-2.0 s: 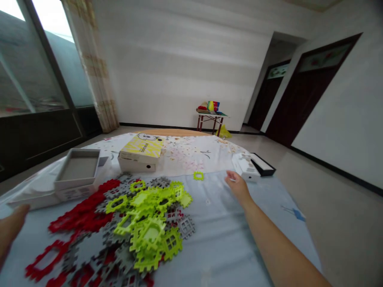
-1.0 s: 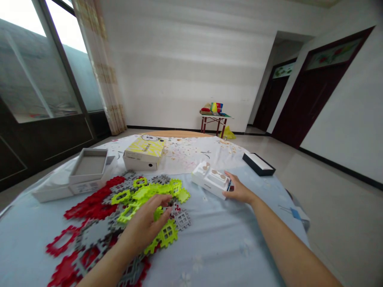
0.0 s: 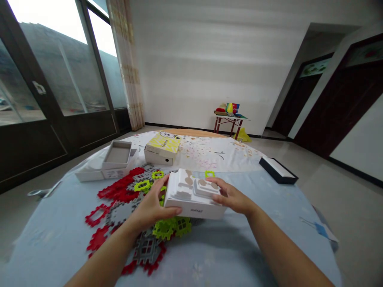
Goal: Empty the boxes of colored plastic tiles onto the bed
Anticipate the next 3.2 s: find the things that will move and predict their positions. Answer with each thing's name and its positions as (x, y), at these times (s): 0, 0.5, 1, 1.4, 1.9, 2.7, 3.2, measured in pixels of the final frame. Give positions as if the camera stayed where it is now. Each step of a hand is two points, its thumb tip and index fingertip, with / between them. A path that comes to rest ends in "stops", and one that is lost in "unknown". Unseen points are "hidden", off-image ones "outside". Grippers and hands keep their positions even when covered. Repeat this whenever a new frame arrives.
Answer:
white cardboard box: (194, 203) (155, 181) (140, 185) (130, 180) (155, 189) (196, 203) (194, 200)
white molded insert tray: (194, 187) (223, 158) (217, 166) (214, 166) (213, 167) (197, 190) (195, 187)
bunch of blue plastic tiles: hidden (155, 178) (146, 183) (155, 192) (134, 199) stops
left hand: (179, 209)/(172, 176) (142, 196)/(130, 158) (125, 199)/(136, 169) (116, 196)/(122, 166) unknown
right hand: (214, 199)/(206, 182) (233, 170)/(229, 170) (226, 176)/(223, 176) (225, 176)/(222, 177) (224, 177)/(220, 177) (217, 205)/(208, 182) (223, 208)/(214, 170)

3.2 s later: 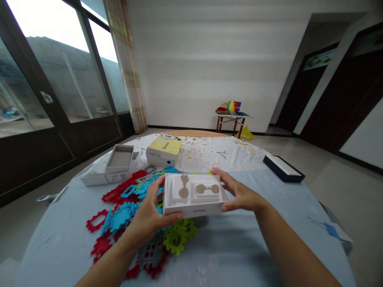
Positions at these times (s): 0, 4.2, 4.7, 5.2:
white cardboard box: (194, 203) (184, 161) stops
white molded insert tray: (194, 190) (184, 153) stops
black box: (283, 169) (228, 175) stops
flat white pad: (284, 166) (230, 171) (252, 159) (252, 168)
right hand: (225, 209)/(215, 171) (233, 185)/(242, 174) (256, 173)/(257, 169) (250, 181)/(254, 172)

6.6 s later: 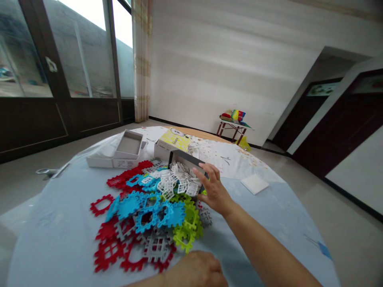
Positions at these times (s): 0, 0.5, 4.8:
black box: (188, 164) (192, 162) (194, 150)
bunch of white lattice tiles: (177, 181) (166, 187) (166, 187)
right hand: (200, 191)/(194, 171) (202, 190)/(198, 172) (238, 174)/(248, 172)

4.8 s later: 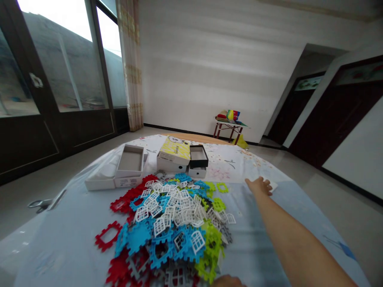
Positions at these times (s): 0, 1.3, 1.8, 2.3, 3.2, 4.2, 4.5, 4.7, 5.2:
flat white pad: (267, 185) (196, 153) stops
bunch of blue plastic tiles: (163, 233) (163, 233) (163, 233) (163, 233) (173, 221) (159, 233) stops
pile of red, gray and green tiles: (165, 241) (165, 241) (165, 241) (165, 241) (171, 241) (174, 251) stops
right hand: (247, 179)/(256, 174) (194, 156)/(197, 150) (217, 174)/(215, 171) (225, 196)/(222, 192) (200, 222)/(196, 206) (250, 249)/(241, 249) (250, 243)/(243, 242) (255, 259)/(247, 256) (257, 271)/(247, 263)

